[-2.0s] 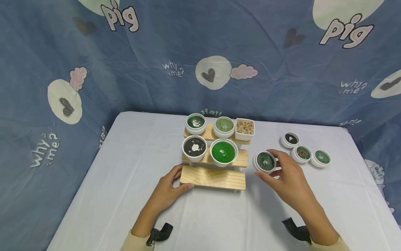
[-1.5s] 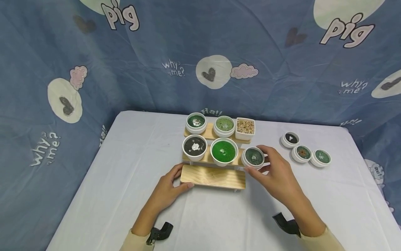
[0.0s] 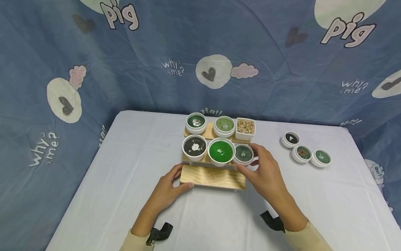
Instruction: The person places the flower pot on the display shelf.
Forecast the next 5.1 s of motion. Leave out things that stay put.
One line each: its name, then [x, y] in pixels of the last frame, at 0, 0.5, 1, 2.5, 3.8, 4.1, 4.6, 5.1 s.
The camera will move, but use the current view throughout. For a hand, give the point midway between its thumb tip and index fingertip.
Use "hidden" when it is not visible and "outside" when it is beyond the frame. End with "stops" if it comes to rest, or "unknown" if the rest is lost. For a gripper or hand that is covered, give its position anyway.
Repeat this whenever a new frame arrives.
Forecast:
right hand: [236, 155] [236, 155] [238, 158] [282, 166] [316, 160] stops

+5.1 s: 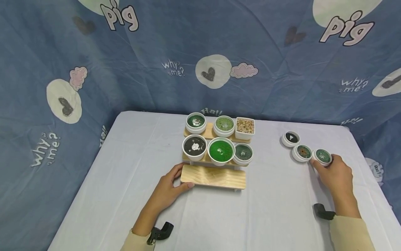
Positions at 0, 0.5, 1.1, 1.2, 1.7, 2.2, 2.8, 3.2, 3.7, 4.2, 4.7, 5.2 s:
white pot with speckled green top: [322, 157] [322, 158] [323, 160] [323, 161] [322, 166] [306, 171] [267, 179] [242, 182] [210, 184] [194, 175] [192, 173] [191, 172]
right hand: [317, 160] [317, 160] [317, 162] [317, 163] [316, 167] [298, 171] [260, 180] [234, 183] [203, 185] [186, 176] [186, 174] [185, 173]

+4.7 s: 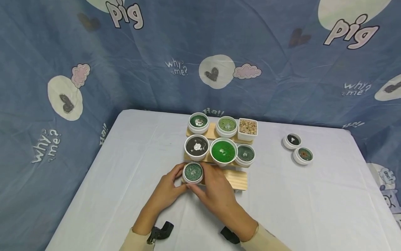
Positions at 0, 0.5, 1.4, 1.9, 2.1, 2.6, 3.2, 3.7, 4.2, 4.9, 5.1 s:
right hand: [187, 174] [187, 173] [200, 183] [216, 187] [223, 187] [252, 180] [293, 161] [295, 159] stops

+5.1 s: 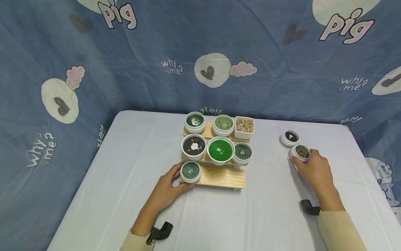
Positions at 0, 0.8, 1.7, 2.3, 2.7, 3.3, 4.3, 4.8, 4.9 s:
white pot with green and brown top: [301, 153] [300, 156] [282, 166] [262, 178] [249, 179] [227, 179] [216, 176] stops
right hand: [294, 156] [293, 158] [274, 167] [253, 179] [241, 181] [220, 182] [209, 175] stops

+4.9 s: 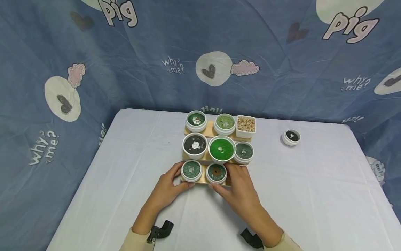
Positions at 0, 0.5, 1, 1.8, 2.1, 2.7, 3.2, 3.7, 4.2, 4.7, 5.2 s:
small white pot with black top: [291, 137] [291, 137] [291, 137] [291, 137] [291, 137] [291, 137] [292, 137] [293, 137] [292, 137] [283, 150] [263, 172]
right hand: [209, 173] [214, 176] [227, 181] [263, 172] [278, 163] [291, 143] [286, 139] [287, 138] [285, 139] [276, 151] [255, 173]

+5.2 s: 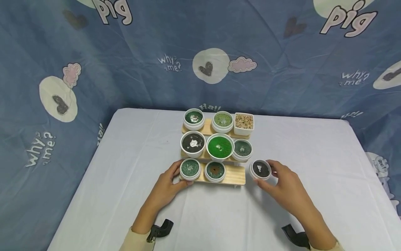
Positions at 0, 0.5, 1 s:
small white pot with black top: [261, 169] [243, 177] [238, 174]
right hand: [253, 171] [237, 177] [233, 175]

